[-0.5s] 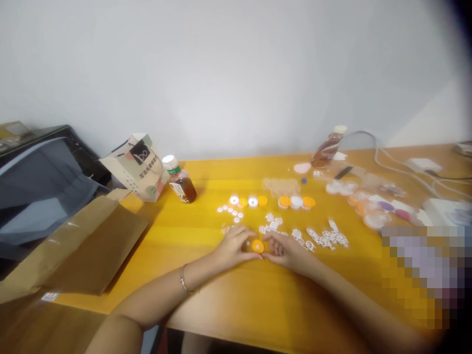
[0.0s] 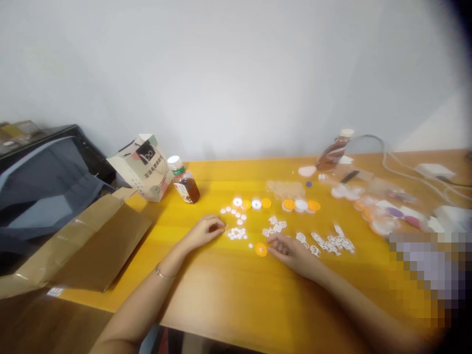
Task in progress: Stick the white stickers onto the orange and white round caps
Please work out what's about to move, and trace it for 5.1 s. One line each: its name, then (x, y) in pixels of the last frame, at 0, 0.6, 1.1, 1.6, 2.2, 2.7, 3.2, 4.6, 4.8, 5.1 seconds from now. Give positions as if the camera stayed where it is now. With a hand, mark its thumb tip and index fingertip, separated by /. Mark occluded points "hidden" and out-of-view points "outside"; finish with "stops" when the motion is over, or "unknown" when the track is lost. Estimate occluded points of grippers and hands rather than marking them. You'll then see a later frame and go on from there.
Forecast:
left hand: (223, 230)/(225, 228) (225, 233)/(227, 234) (231, 235)/(232, 236) (259, 245)/(259, 249) (259, 252)/(265, 247) (261, 254)/(264, 252) (261, 249)/(262, 248) (257, 262)/(264, 252) (257, 261)/(263, 252) (260, 255)/(261, 252)
right hand: (269, 248)/(269, 247) (268, 247)/(270, 248) (269, 246)/(270, 247) (264, 251)/(262, 250) (265, 250)/(267, 255) (265, 252)/(266, 257) (269, 255)/(265, 246) (270, 259)/(259, 255) unknown

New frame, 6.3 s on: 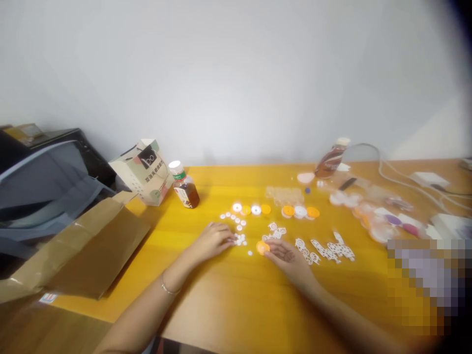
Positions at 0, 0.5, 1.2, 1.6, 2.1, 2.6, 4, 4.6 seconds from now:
small white disc: (250, 253) (250, 253) hidden hidden hidden hidden (260, 249) (260, 248)
small white disc: hidden (239, 239) hidden hidden (260, 253) (263, 251) (261, 255) (262, 255)
left hand: (235, 243)/(236, 241) (237, 243)/(237, 240) (252, 256)/(256, 252) (253, 259)/(262, 255) (250, 255)/(258, 250) (251, 253)/(253, 256) (258, 246)/(263, 247) (260, 259)/(262, 241)

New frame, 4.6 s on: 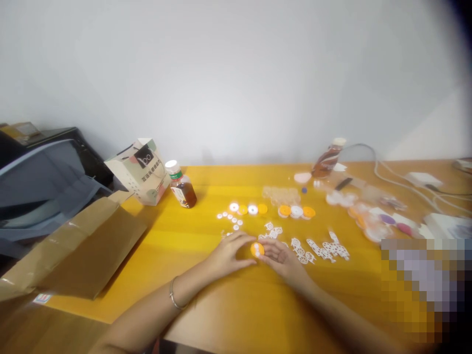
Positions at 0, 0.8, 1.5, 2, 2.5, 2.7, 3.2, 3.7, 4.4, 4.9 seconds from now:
white round cap: (296, 209) (296, 209) (298, 211) (287, 207) (246, 235) (248, 236) (254, 240) (258, 250) (257, 253) (256, 255)
left hand: (255, 259)/(258, 240) (259, 264)/(260, 250) (297, 217)/(298, 207) (284, 209)/(287, 197) (241, 235)/(246, 225) (244, 238)/(249, 229) (252, 244)/(254, 234) (256, 256)/(262, 243) (256, 258)/(262, 246) (257, 261)/(262, 250)

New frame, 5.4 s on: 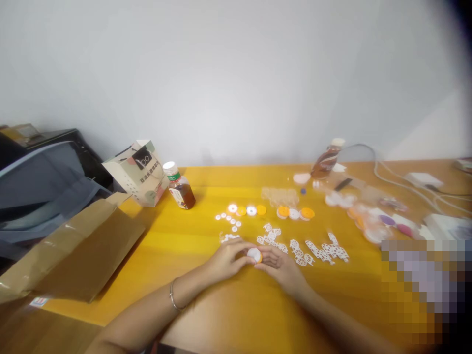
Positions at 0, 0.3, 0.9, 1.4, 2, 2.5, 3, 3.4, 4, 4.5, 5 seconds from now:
white round cap: (254, 256) (253, 254) (252, 255) (253, 255) (253, 256) (255, 255) (253, 263) (253, 270) stops
left hand: (255, 259)/(259, 250) (254, 257)/(258, 250) (252, 259)/(258, 250) (253, 260)/(258, 250) (254, 259)/(263, 250) (260, 266)/(258, 250) (253, 270)/(257, 259) (250, 275)/(258, 266) (256, 252)/(261, 244) (260, 244)/(262, 246) (251, 247)/(255, 247)
right hand: (256, 264)/(255, 253) (256, 263)/(253, 251) (256, 263)/(251, 251) (256, 263)/(252, 250) (259, 265)/(251, 253) (258, 263)/(256, 249) (267, 261)/(264, 252) (307, 244)/(317, 245) (291, 245)/(292, 243) (291, 237)/(289, 241) (279, 226)/(277, 226)

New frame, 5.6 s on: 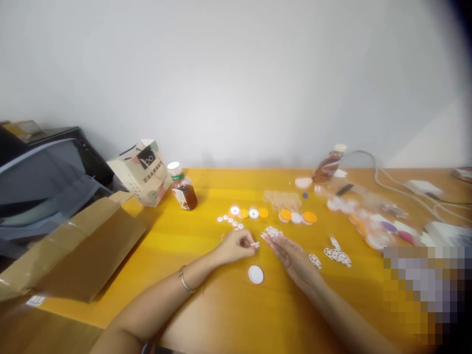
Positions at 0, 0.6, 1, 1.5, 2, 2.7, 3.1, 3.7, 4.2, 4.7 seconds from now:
white patterned sticker: (255, 245) (256, 238) (260, 248) (259, 248) (261, 246) (272, 238) (268, 241) (265, 241) stops
white patterned sticker: (265, 236) (264, 240) (261, 249) (260, 249) (261, 247) (272, 239) (268, 241) (265, 241) stops
white patterned sticker: hidden hidden hidden hidden (266, 236) (265, 236) (259, 236) (252, 236) (261, 244) (262, 244)
left hand: (255, 249)/(253, 247) (255, 240)/(258, 235) (257, 245)/(267, 244) (256, 246)/(266, 244) (260, 244)/(261, 244) (259, 240)/(268, 233) (254, 242)/(256, 242) (254, 239)/(256, 238) (261, 244)/(264, 243) (261, 243)/(263, 240)
right hand: (276, 237)/(275, 237) (269, 247)/(267, 245) (264, 253)/(261, 251) (263, 253)/(260, 252) (265, 251)/(262, 252) (275, 244)/(276, 236) (270, 246)/(270, 244) (270, 245)/(267, 242) (267, 246)/(261, 243) (263, 251)/(260, 246)

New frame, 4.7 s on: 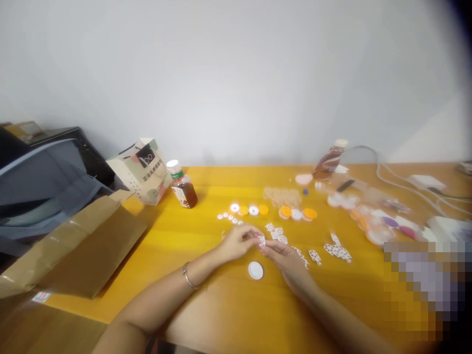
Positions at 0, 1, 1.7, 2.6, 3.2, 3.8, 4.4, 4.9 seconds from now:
white round cap: (256, 270) (256, 270) (256, 270) (256, 269) (258, 268) (261, 253) (268, 243) (266, 247)
white patterned sticker: (262, 240) (261, 237) (261, 239) (256, 265) (258, 265) (261, 252) (267, 241) hidden
white patterned sticker: (262, 240) (261, 237) (261, 239) (256, 265) (258, 265) (261, 252) (267, 241) hidden
white patterned sticker: (261, 240) (261, 237) (261, 239) (256, 265) (258, 265) (261, 252) (267, 241) hidden
clear round lid: hidden hidden hidden hidden hidden hidden (265, 210) (263, 239)
left hand: (261, 240)/(262, 237) (261, 237)/(260, 233) (263, 239)/(262, 236) (256, 265)/(258, 266) (256, 267)/(261, 271) (265, 196)/(265, 185) (265, 208)/(264, 201) (267, 245)/(269, 237)
right hand: (262, 247)/(260, 242) (266, 245)/(267, 242) (265, 243)/(266, 247) (256, 273)/(261, 267) (256, 273)/(260, 269) (258, 262)/(259, 251) (265, 249)/(263, 237) (264, 252)/(259, 241)

